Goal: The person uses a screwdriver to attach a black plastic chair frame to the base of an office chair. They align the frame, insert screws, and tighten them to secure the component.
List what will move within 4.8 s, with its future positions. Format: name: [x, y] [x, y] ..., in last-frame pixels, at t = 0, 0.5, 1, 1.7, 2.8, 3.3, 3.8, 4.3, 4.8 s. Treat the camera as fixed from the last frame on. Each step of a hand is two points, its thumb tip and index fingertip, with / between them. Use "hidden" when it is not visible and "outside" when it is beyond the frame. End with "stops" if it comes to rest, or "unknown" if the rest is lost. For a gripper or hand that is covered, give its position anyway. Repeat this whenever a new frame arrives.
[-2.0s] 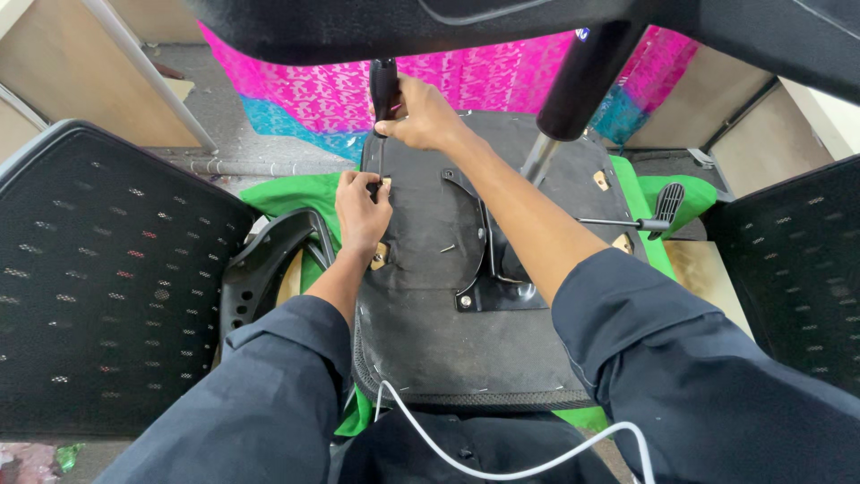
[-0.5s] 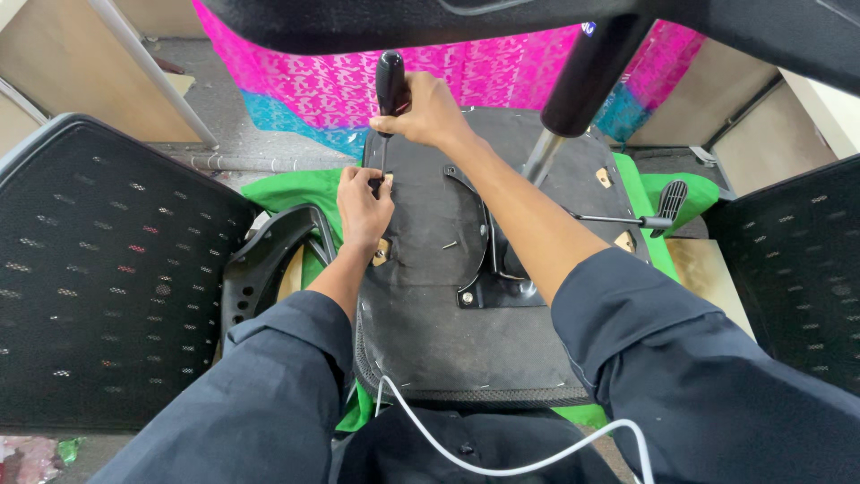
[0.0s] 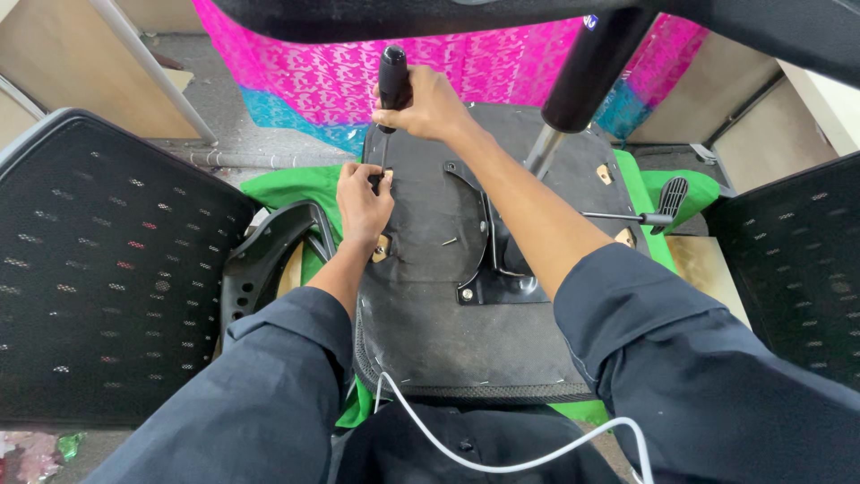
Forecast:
right hand: [375, 119]/[383, 99] [374, 124]/[391, 105] [373, 128]/[386, 111] [374, 129]/[403, 123] [374, 127]/[403, 117] [377, 124]/[404, 115] [378, 125]/[402, 118] [379, 125]/[399, 118] [375, 123]/[398, 112]

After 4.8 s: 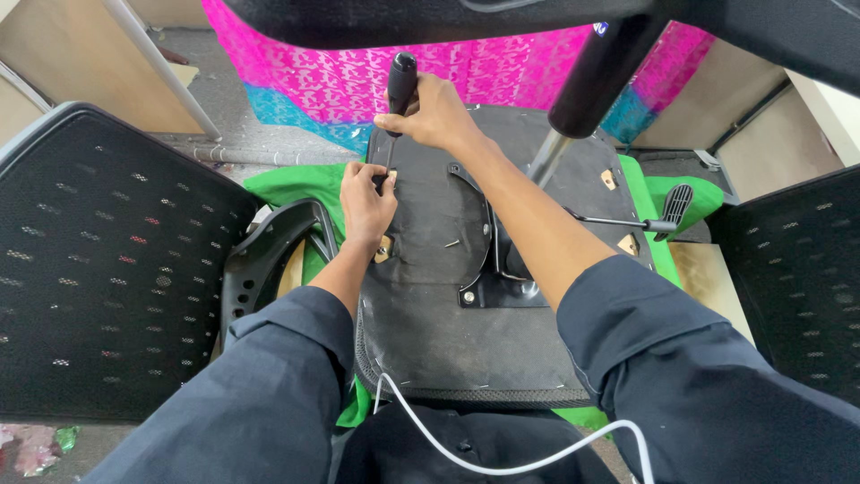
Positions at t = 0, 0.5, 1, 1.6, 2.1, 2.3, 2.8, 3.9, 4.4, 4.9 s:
right hand: [381, 124]/[403, 113] [381, 125]/[407, 122] [376, 125]/[406, 119] [379, 126]/[405, 111] [377, 123]/[398, 97] [382, 123]/[391, 101] [382, 128]/[408, 113] [395, 124]/[395, 103] [396, 114]/[409, 117] [406, 127]/[385, 112]

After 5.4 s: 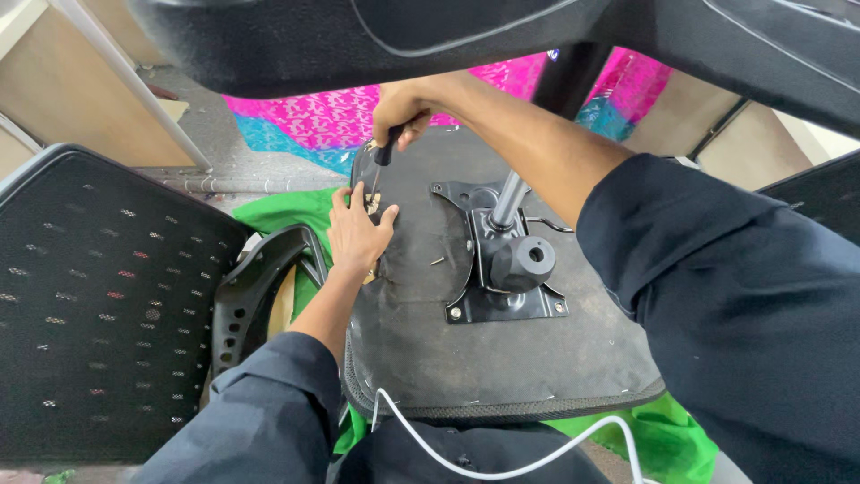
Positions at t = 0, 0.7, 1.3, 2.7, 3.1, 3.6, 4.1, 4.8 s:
black-handled screwdriver: [387, 147] [387, 146] [405, 148] [399, 152] [394, 152] [397, 149] [390, 149] [398, 155]
left hand: [395, 209]/[356, 181] [397, 212]/[357, 226] stops
right hand: [385, 144]/[397, 142] [396, 153]/[384, 146] [404, 150]/[415, 146] [393, 146]/[417, 136] [401, 154]/[399, 141] [394, 146]/[401, 143] [405, 151]/[392, 146] [405, 156]/[405, 144]

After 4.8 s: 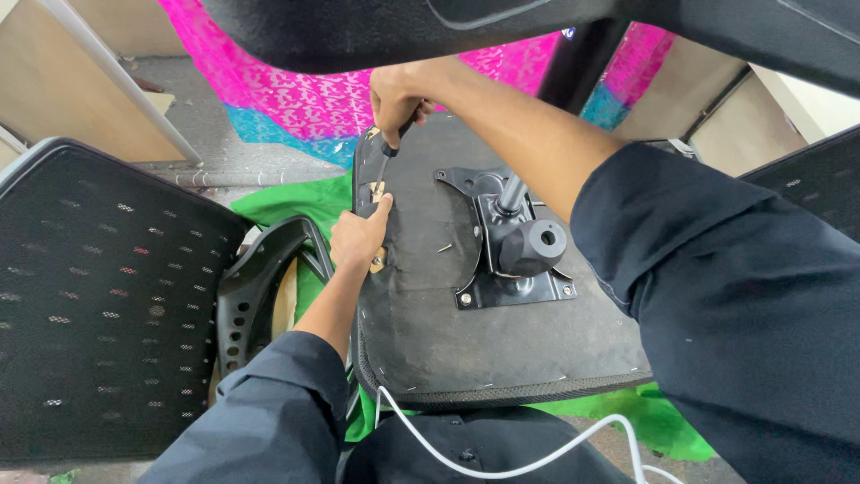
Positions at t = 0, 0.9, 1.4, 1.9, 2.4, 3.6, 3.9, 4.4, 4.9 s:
black-handled screwdriver: [392, 142] [388, 149] [422, 206] [425, 202] [438, 196] [443, 202] [454, 213] [483, 235] [514, 258]
black plastic armrest frame with holes: [247, 290] [247, 290] [247, 290] [247, 290] [241, 283] [276, 298] [278, 271] [335, 310] [324, 323]
left hand: [391, 198]/[355, 221] [390, 201]/[353, 221] [381, 226]/[357, 215] [358, 316]/[331, 302] [358, 376]/[325, 349] [371, 341]/[339, 346] [373, 320]/[342, 326] [433, 328]/[397, 332] [338, 282]/[307, 255]
right hand: [400, 144]/[399, 131] [382, 148]/[391, 147] [425, 207]/[437, 224] [430, 211]/[430, 222] [441, 209]/[440, 216] [441, 214]/[450, 245] [417, 235]/[445, 250] [430, 269]/[449, 251] [463, 300]/[478, 278]

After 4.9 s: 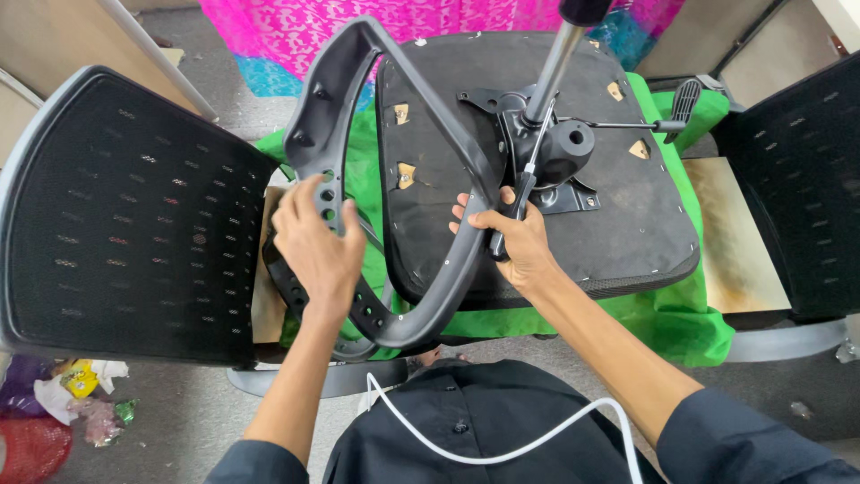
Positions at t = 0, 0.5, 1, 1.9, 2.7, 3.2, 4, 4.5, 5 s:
black-handled screwdriver: [528, 175] [546, 165] [585, 179] [574, 169] [514, 181] [491, 190] [550, 181] [545, 180] [534, 186]
black plastic armrest frame with holes: [327, 177] [342, 203] [324, 200] [403, 200] [405, 211] [405, 199] stops
left hand: [348, 208]/[315, 181] [306, 195]/[338, 208] [287, 192]/[311, 204] [344, 191]/[361, 211] [418, 213]/[391, 168] [512, 255]/[500, 241] [513, 262]/[498, 242] stops
right hand: [475, 221]/[491, 199] [500, 209]/[527, 200] [552, 187]/[557, 217] [553, 212]/[555, 205] [532, 215]/[531, 176] [513, 209]/[521, 180] [540, 168]/[561, 144] [534, 169]/[550, 138] [524, 177]/[527, 153]

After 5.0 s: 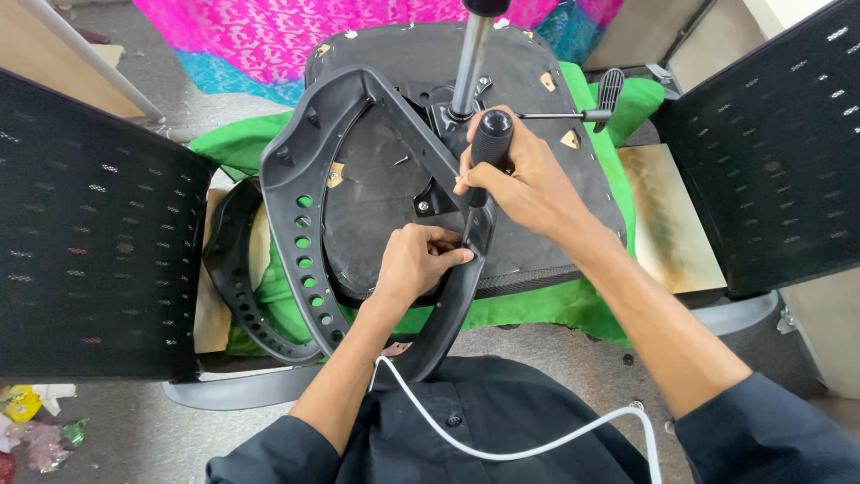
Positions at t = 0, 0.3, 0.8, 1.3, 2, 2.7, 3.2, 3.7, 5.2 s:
right hand: [472, 169]/[473, 145] [485, 174]/[475, 142] [499, 117]/[473, 149] [493, 114]/[463, 135] [519, 109]/[482, 137] [492, 129]/[464, 168] [489, 129]/[462, 166] [507, 113]/[482, 145] [501, 116]/[480, 133]

